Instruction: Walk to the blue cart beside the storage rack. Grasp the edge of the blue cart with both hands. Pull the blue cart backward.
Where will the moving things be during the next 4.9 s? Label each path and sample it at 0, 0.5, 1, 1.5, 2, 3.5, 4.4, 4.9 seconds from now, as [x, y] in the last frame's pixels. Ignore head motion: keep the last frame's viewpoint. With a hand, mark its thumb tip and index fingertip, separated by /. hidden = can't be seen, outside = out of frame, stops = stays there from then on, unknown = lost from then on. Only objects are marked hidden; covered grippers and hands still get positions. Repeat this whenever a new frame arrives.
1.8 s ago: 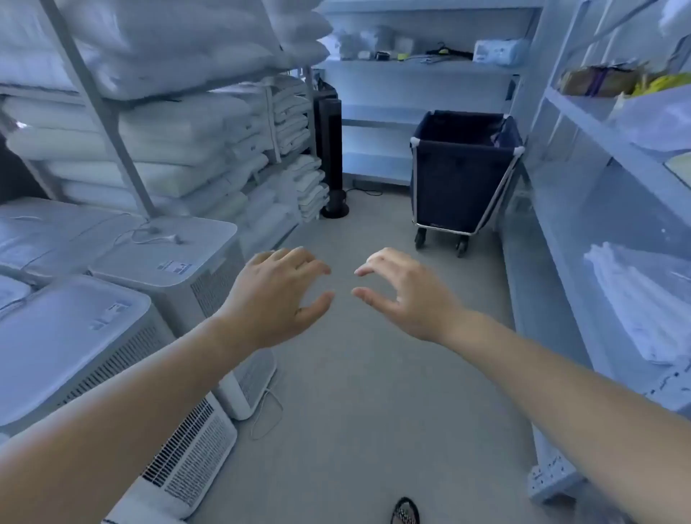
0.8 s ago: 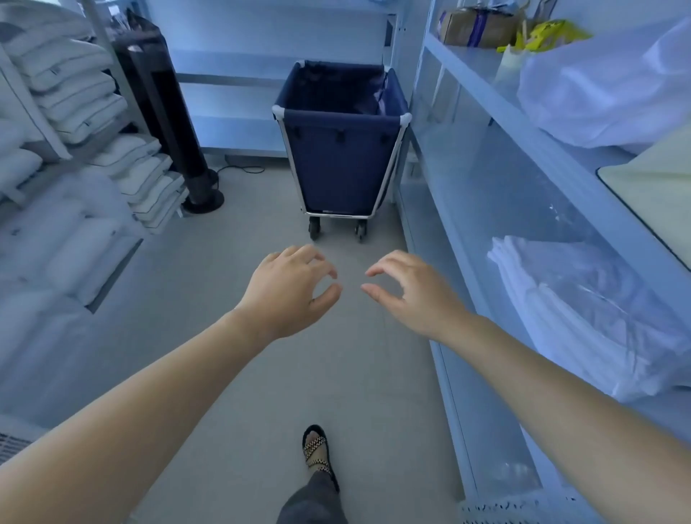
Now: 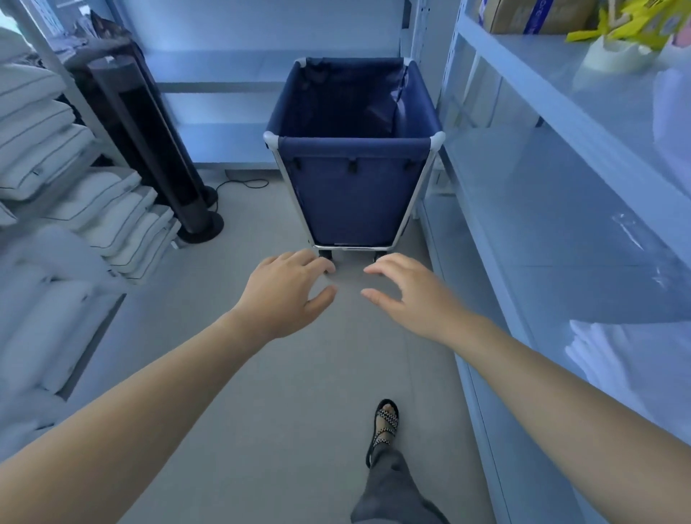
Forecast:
blue fabric laundry cart: [354, 153] [354, 153] [354, 153] [354, 153] [354, 91] [344, 115] [340, 152] [350, 194]
left hand: [333, 283]/[330, 270] [366, 171]/[362, 169] [345, 133]/[343, 130] [333, 131]/[334, 123] [340, 142]/[341, 135] [322, 174]/[328, 161] [305, 217]/[305, 211] [315, 278]/[317, 269]
right hand: [364, 289]/[364, 270] [386, 167]/[386, 159] [372, 130]/[376, 126] [356, 131]/[361, 128] [366, 138]/[371, 135] [372, 170]/[375, 170] [373, 221]/[376, 211] [396, 278]/[401, 266]

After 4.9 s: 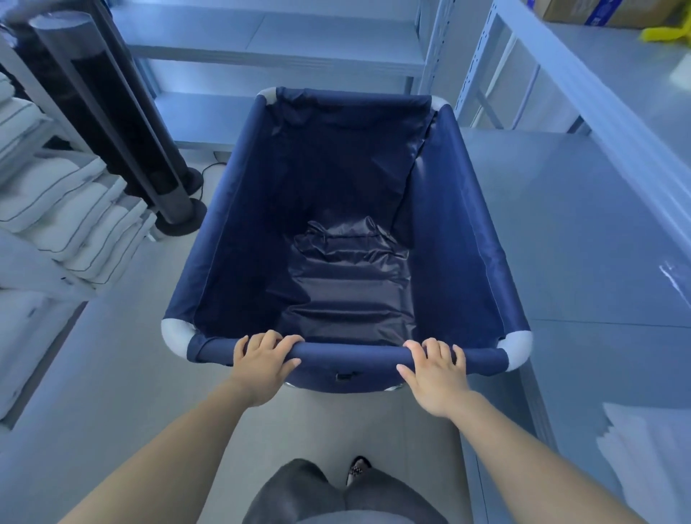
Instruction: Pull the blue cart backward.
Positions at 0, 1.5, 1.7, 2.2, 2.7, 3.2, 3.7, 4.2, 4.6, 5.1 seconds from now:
blue fabric laundry cart: [348, 240] [308, 504] outside outside outside outside hidden hidden hidden hidden
left hand: [294, 355]/[298, 337] outside outside unknown
right hand: [401, 361]/[408, 339] outside outside unknown

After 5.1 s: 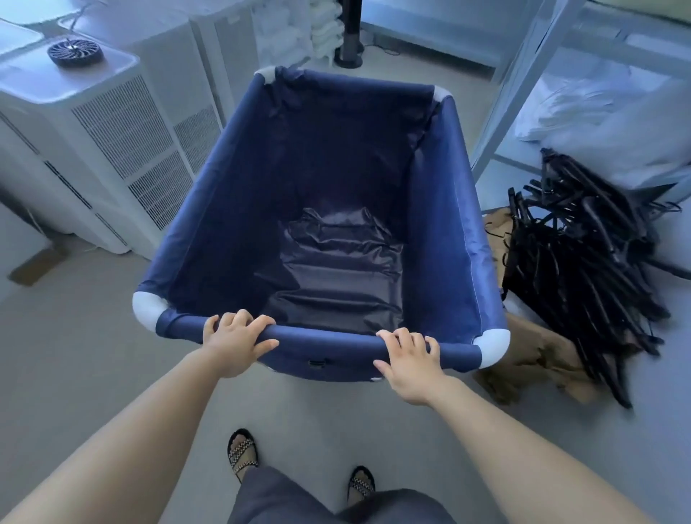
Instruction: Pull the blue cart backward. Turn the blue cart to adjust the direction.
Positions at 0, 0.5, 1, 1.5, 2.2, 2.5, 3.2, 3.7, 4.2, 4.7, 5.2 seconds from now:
blue fabric laundry cart: [330, 225] [364, 278] [373, 376] [394, 397] [411, 304] [406, 268] [354, 237] [316, 221] [293, 191] [292, 181] [298, 210]
left hand: [273, 334]/[270, 321] [317, 414]/[306, 395] outside/[304, 522] outside [383, 472]/[367, 448] [382, 417]/[368, 395] [248, 379]/[267, 352] [218, 320]/[241, 293] [217, 264]/[247, 253] [224, 248]/[248, 240] [226, 289]/[250, 277]
right hand: [377, 355]/[380, 329] [416, 416]/[428, 392] outside/[447, 522] outside [491, 450]/[485, 426] [481, 395]/[475, 374] [308, 366]/[317, 351] [239, 317]/[254, 312] [221, 296]/[251, 295] [226, 296]/[246, 303] [226, 345]/[247, 348]

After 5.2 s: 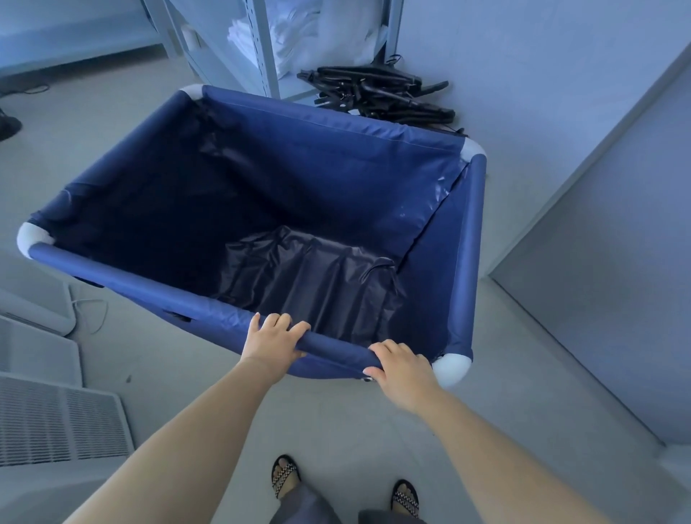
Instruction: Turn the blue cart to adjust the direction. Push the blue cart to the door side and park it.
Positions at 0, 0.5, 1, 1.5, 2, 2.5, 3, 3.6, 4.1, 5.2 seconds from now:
blue fabric laundry cart: [283, 233] [368, 265] [435, 282] [468, 292] [454, 288] [422, 263] [369, 236] [359, 224] [357, 201] [388, 222]
left hand: [305, 345]/[304, 319] [404, 388]/[401, 360] [414, 386]/[421, 361] [330, 367]/[342, 336] [268, 335]/[271, 316] [258, 282]/[267, 275] [251, 248]/[274, 250] [265, 221]/[287, 226] [275, 205]/[296, 215] [287, 240]/[306, 242]
right hand: [365, 364]/[372, 351] [476, 410]/[472, 391] [484, 415]/[488, 388] [410, 389]/[424, 366] [369, 359]/[376, 353] [300, 302]/[313, 301] [257, 265]/[272, 273] [253, 254]/[270, 266] [256, 243]/[272, 260] [265, 293]/[287, 305]

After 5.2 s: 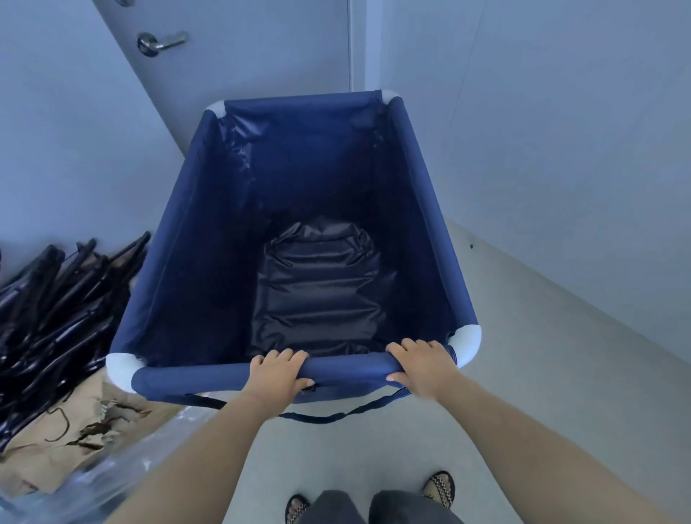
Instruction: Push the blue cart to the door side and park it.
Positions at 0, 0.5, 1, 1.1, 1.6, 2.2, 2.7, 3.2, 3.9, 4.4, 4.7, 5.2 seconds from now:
blue fabric laundry cart: [300, 246] [305, 220] [299, 209] [298, 205] [311, 207] [392, 208] [432, 243] [500, 309] [497, 330] [476, 321] [485, 330] [550, 354]
left hand: [311, 372]/[306, 354] [326, 333]/[315, 319] [332, 320]/[323, 307] [333, 320]/[323, 305] [332, 318]/[322, 304] [446, 305]/[423, 295] [484, 343]/[457, 336] [593, 429]/[551, 417] [615, 431]/[574, 430] [586, 420]/[554, 429] [602, 412]/[577, 426] [679, 437]/[641, 431]
right hand: [387, 371]/[390, 348] [396, 321]/[395, 304] [392, 307]/[398, 290] [392, 308]/[398, 291] [396, 305]/[402, 291] [496, 279]/[491, 266] [531, 313]/[504, 293] [617, 363]/[588, 352] [614, 339]/[590, 336] [582, 323]/[551, 308] [577, 312]/[546, 300] [637, 324]/[604, 307]

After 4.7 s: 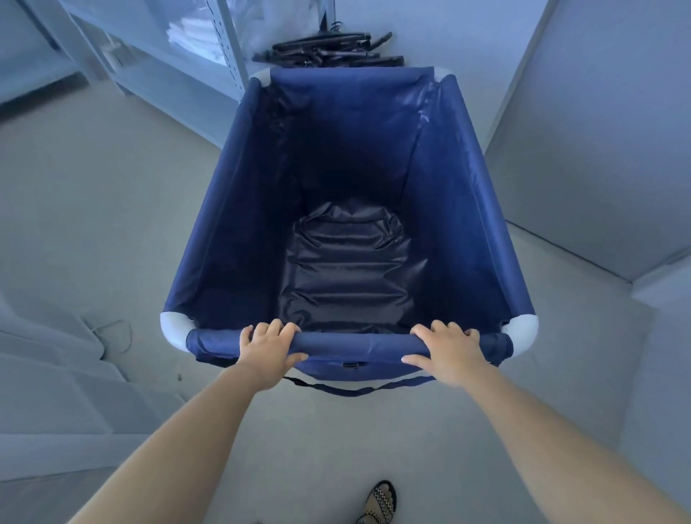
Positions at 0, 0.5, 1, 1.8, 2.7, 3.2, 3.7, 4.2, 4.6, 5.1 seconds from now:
blue fabric laundry cart: [351, 225] [337, 272] [326, 377] [383, 456] [474, 454] outside outside outside outside outside
left hand: [304, 347]/[295, 330] [284, 408]/[290, 382] [210, 481]/[226, 439] [222, 523]/[244, 477] outside outside outside outside outside outside
right hand: [401, 354]/[416, 336] [401, 425]/[421, 402] outside outside outside outside outside outside outside outside

